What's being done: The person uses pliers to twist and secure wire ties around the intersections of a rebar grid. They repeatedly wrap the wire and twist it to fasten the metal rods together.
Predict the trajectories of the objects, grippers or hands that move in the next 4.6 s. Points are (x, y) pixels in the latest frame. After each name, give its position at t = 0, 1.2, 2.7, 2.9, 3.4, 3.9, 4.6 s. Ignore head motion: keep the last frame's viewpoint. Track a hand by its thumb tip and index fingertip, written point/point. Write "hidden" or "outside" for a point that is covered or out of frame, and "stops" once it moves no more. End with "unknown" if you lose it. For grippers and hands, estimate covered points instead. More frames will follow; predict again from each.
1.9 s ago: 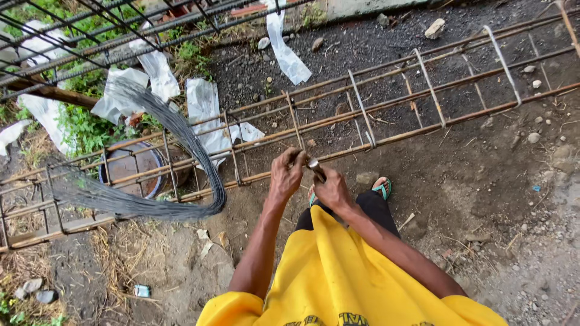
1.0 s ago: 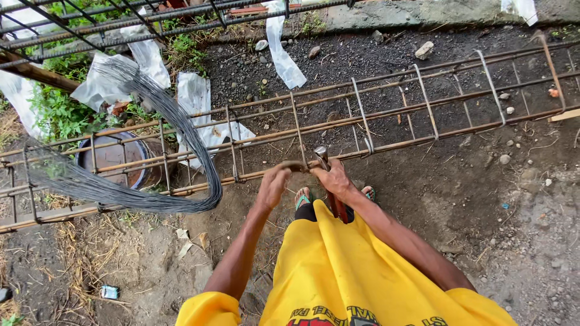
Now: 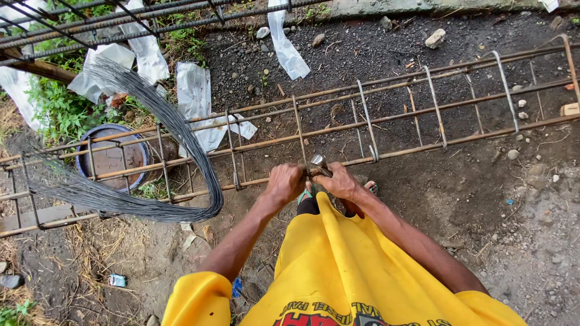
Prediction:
red-handled pliers: (333, 181) (338, 191) (322, 189) (322, 196) (362, 182) (360, 170) (347, 174)
left hand: (303, 180)/(299, 181) (305, 175)/(295, 167) (306, 178)/(291, 160) (299, 181)/(295, 163) (299, 171)/(302, 173) (300, 165)/(304, 167) (302, 162)/(303, 160)
right hand: (312, 177)/(311, 177) (318, 181)/(325, 183) (319, 198)/(318, 183) (299, 183)/(303, 183) (353, 196)/(355, 185) (374, 185)/(361, 171) (357, 189)/(345, 171)

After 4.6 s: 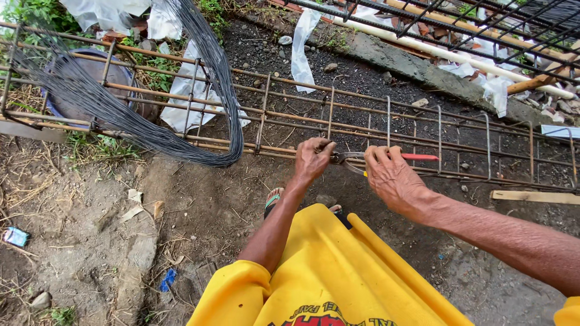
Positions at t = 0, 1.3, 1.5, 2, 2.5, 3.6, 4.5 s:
red-handled pliers: (377, 161) (372, 181) (373, 186) (365, 183) (369, 182) (372, 172) (369, 178)
left hand: (331, 143)/(330, 143) (342, 174)/(357, 163) (348, 186)/(366, 168) (366, 176)/(363, 173) (375, 180)/(380, 170) (376, 180)/(373, 169) (366, 184)/(373, 172)
right hand: (382, 176)/(375, 158) (373, 193)/(375, 183) (359, 189)/(371, 200) (367, 198)/(393, 200) (385, 211)/(390, 217) (398, 193)/(404, 179) (386, 197)/(398, 200)

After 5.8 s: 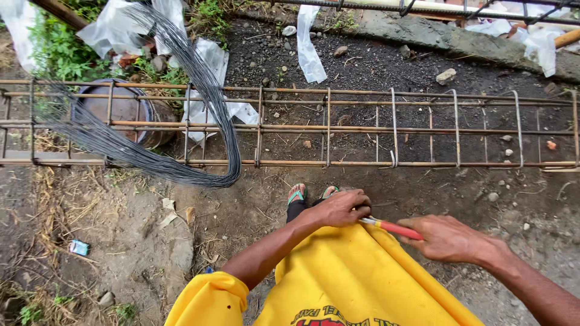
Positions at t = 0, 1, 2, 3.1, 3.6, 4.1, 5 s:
red-handled pliers: (377, 224) (414, 178) (374, 162) (346, 146) (350, 148) (338, 146) (341, 140)
left hand: (369, 210)/(367, 213) (368, 191)/(372, 189) (323, 123)/(322, 124) (324, 117)/(327, 109) (332, 121)/(331, 120) (334, 110)/(332, 119) (322, 130)/(333, 131)
right hand: (401, 240)/(406, 241) (416, 183)/(406, 166) (366, 164)/(369, 163) (336, 139)/(332, 144) (338, 139)/(336, 146) (332, 145)/(325, 148) (331, 137)/(328, 141)

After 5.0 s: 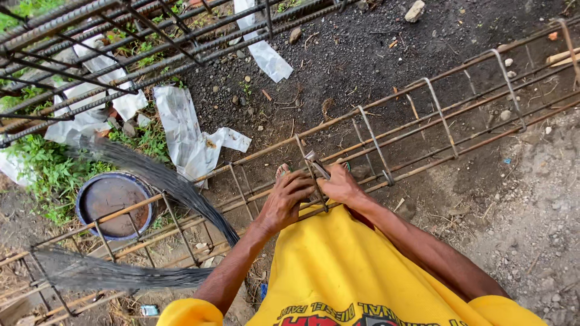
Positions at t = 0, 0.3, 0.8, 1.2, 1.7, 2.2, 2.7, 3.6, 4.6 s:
red-handled pliers: (328, 178) (328, 177) (326, 175) (326, 175) (335, 181) (343, 180) (340, 178) (316, 162) (338, 177)
left hand: (305, 193)/(316, 190) (309, 192)/(307, 190) (303, 188)/(301, 182) (311, 182)/(308, 172) (304, 170)/(303, 165) (309, 181)/(307, 174) (307, 180)/(296, 167) (313, 180)/(282, 171) (309, 170)/(309, 172)
right hand: (317, 182)/(316, 182) (321, 178)/(318, 179) (318, 182)/(315, 184) (320, 182)/(315, 184) (321, 180)/(318, 183) (314, 178)/(323, 179) (313, 176)/(319, 179) (299, 179)/(310, 172) (314, 177)/(318, 186)

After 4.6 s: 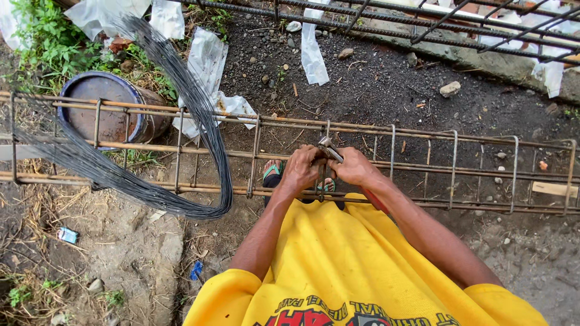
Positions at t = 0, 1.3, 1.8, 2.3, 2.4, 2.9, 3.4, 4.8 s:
red-handled pliers: (352, 174) (381, 173) (386, 153) (373, 144) (372, 144) (381, 166) (373, 180) (382, 176)
left hand: (325, 159)/(324, 161) (325, 162)/(326, 160) (321, 161)/(324, 159) (319, 160)/(322, 154) (319, 160)/(320, 153) (311, 165)/(328, 137) (365, 190)/(363, 171) (377, 175)/(382, 170)
right hand: (329, 164)/(330, 174) (393, 195)/(377, 172) (396, 162)/(378, 154) (385, 155)/(364, 143) (385, 160)/(366, 149) (378, 178)/(387, 176) (362, 180)/(379, 188) (389, 191)/(402, 200)

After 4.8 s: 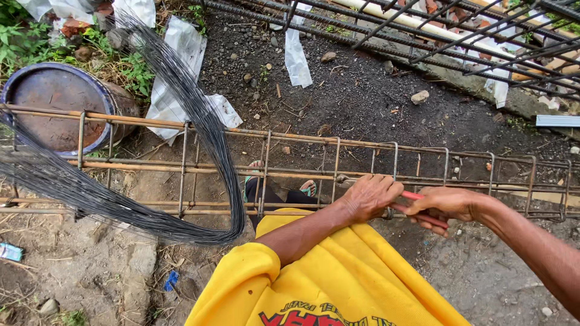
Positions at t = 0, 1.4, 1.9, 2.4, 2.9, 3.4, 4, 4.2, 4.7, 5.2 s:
red-handled pliers: (394, 197) (394, 189) (391, 177) (392, 181) (389, 177) (421, 198) (359, 183) (334, 193) (283, 218) (275, 213)
left hand: (387, 195)/(393, 191) (391, 199)/(403, 184) (402, 183)/(390, 173) (389, 188)/(399, 168) (416, 184)/(395, 170) (420, 230)/(434, 193) (253, 223)/(218, 205) (243, 221)/(223, 192) (245, 233)/(226, 181) (241, 230)/(238, 178)
right hand: (405, 214)/(417, 223) (410, 217)/(418, 193) (413, 183)/(418, 168) (407, 202)/(411, 182) (409, 180)/(419, 174) (440, 212)/(454, 221) (347, 197)/(347, 198) (324, 204)/(323, 204) (253, 214)/(268, 224) (251, 216)/(260, 224)

